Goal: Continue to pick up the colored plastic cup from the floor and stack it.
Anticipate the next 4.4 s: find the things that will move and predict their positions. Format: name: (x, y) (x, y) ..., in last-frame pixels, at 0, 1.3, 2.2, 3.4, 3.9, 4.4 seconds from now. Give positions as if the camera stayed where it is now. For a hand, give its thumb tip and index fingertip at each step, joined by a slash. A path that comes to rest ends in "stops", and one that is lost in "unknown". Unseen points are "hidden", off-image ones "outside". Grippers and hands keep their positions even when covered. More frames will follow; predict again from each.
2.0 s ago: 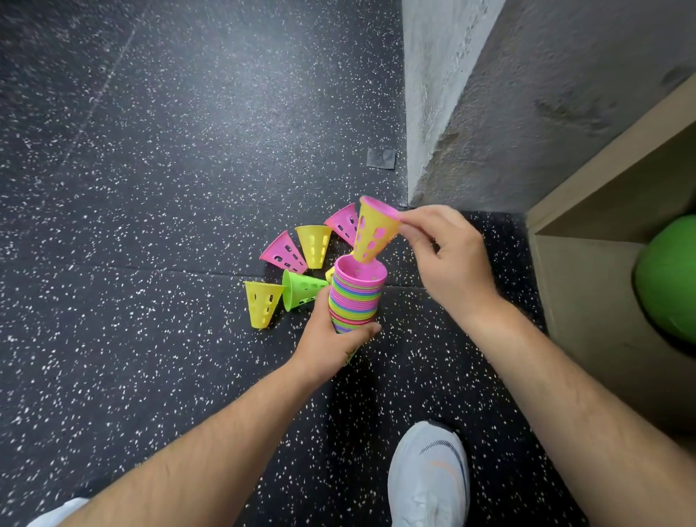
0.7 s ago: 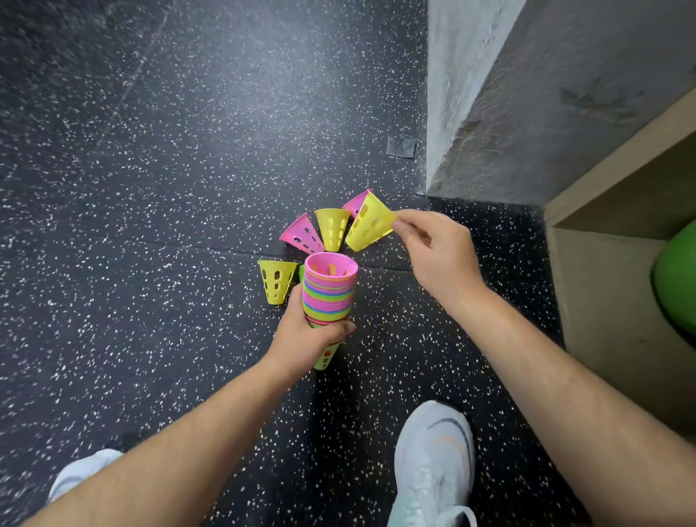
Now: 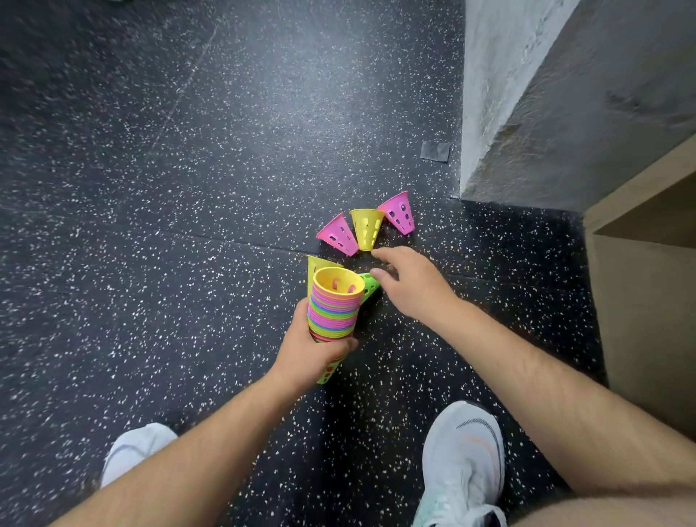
green-tipped stack of colored cups: (333, 315) (330, 319) (305, 317) (298, 274) (295, 275) (321, 254)
green plastic cup: (369, 286) (381, 280) (289, 281) hidden hidden hidden
yellow plastic cup: (318, 266) (318, 266) (318, 266) (287, 227) (283, 226) (315, 210)
pink plastic cup: (338, 235) (338, 235) (338, 235) (338, 235) (332, 228) (323, 201)
left hand: (353, 346)/(330, 306) (347, 348)/(326, 313) (334, 339)/(303, 311) (320, 298)/(295, 271) (317, 296)/(291, 270) (341, 275)/(317, 248)
right hand: (374, 270)/(374, 250) (404, 277)/(403, 277) (351, 272)/(343, 261) (336, 220)/(322, 208) (344, 212)/(337, 214) (346, 192)/(340, 192)

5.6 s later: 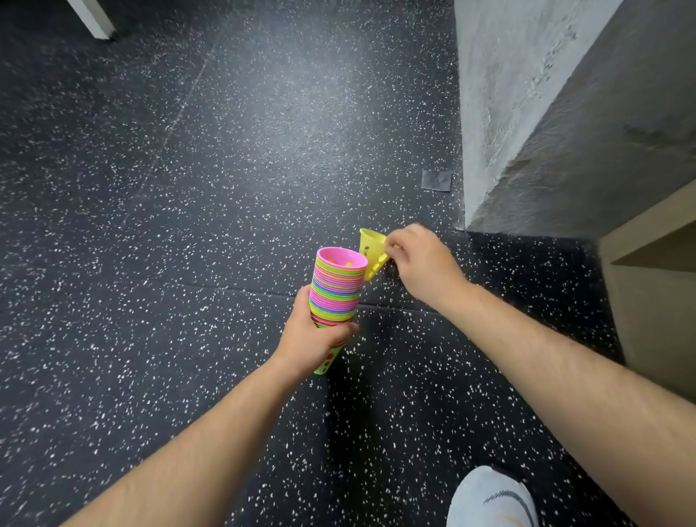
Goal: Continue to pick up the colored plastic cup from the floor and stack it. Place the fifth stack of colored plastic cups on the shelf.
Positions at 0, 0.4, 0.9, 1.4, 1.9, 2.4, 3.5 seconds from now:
green-tipped stack of colored cups: (335, 298) (352, 284) (359, 279) (354, 278) (353, 279) (359, 254) hidden
yellow plastic cup: (373, 251) (363, 235) (369, 240) (362, 238) hidden hidden hidden
pink plastic cup: hidden hidden (403, 252) (400, 191) (358, 234) (368, 190) hidden
left hand: (352, 331)/(329, 297) (366, 319)/(345, 282) (371, 311)/(349, 273) (370, 312)/(344, 275) (368, 314)/(345, 276) (369, 320)/(343, 283) unknown
right hand: (392, 248)/(389, 250) (387, 249)/(378, 242) (408, 245)/(396, 223) (423, 184)/(415, 185) (371, 274)/(364, 237) (385, 249)/(375, 191) unknown

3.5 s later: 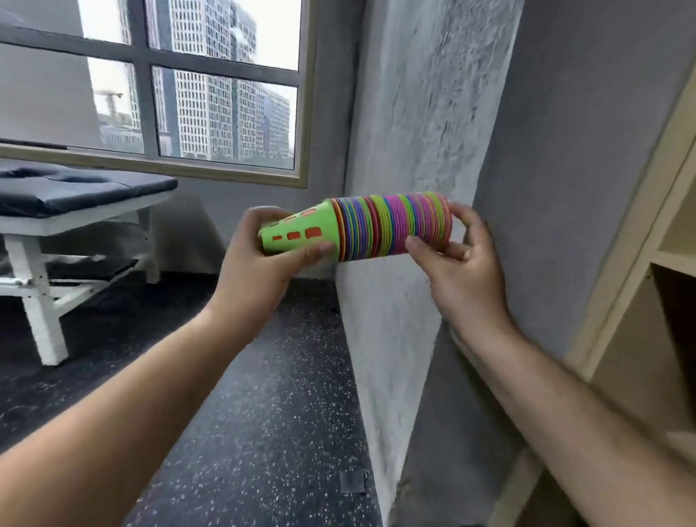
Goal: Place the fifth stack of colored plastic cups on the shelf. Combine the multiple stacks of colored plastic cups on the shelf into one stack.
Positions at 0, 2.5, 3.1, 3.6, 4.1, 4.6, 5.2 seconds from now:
green-tipped stack of colored cups: (364, 228) outside outside stops
left hand: (330, 253)/(293, 219) outside outside outside unknown
right hand: (410, 241)/(444, 203) outside outside outside outside unknown

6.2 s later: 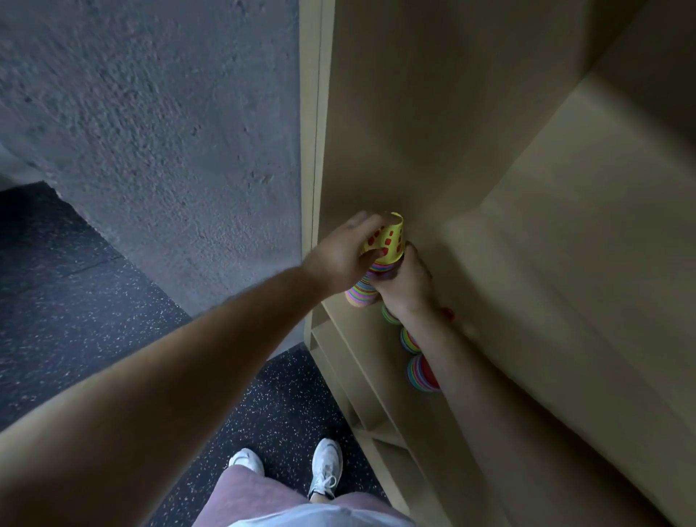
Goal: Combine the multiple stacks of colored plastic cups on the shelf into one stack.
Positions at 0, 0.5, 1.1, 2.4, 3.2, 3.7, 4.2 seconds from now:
yellow-topped stack of cups: (384, 247) (403, 268) stops
red-topped stack of cups: (423, 374) (423, 374) (442, 381) (423, 205) (441, 249) stops
orange-red-topped stack of cups: (410, 339) (410, 339) (410, 339) (410, 339) (444, 332) (433, 336) (431, 331)
left hand: (378, 252)/(391, 222) (439, 336)/(443, 315) (440, 380)/(442, 367) (413, 193)/(418, 163) (447, 341)/(445, 316) (427, 339)/(431, 317) (426, 330)/(434, 301)
right hand: (367, 277)/(389, 258) (445, 354)/(463, 324) (417, 404)/(438, 371) (374, 246)/(403, 233) (438, 354)/(455, 327) (419, 358)/(449, 332) (414, 359)/(430, 332)

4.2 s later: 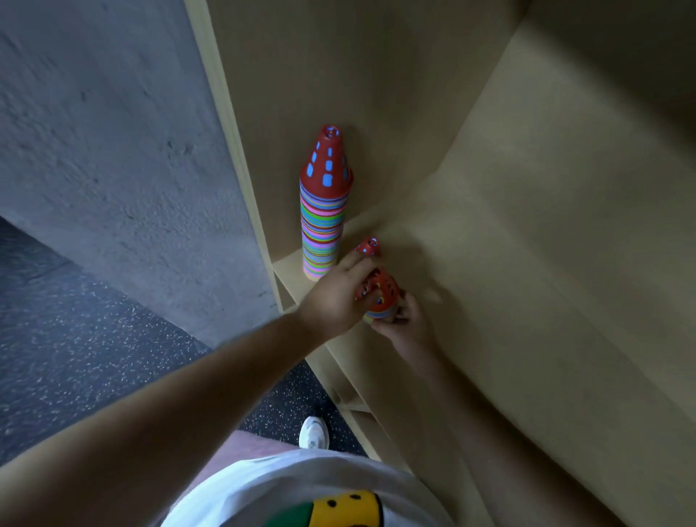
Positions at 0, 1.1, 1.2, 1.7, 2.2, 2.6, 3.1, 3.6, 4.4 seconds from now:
orange-red-topped stack of cups: (380, 296) (355, 85) (359, 85) (355, 130) stops
red-topped stack of cups: (369, 249) (369, 249) (369, 249) (369, 249) (381, 285) (360, 285) (377, 281) hidden outside
left hand: (372, 294)/(380, 266) (352, 108)/(353, 55) (355, 113)/(354, 51) (376, 256)/(377, 221) (366, 275)/(370, 261) (331, 291)/(340, 272) (345, 273)/(343, 249) outside outside
right hand: (369, 326)/(386, 299) (326, 184)/(355, 150) (330, 185)/(359, 151) (375, 266)/(398, 234) (379, 312)/(405, 278) (362, 316)/(385, 286) (379, 308)/(391, 283) (394, 125)/(456, 49) (328, 114)/(361, 81)

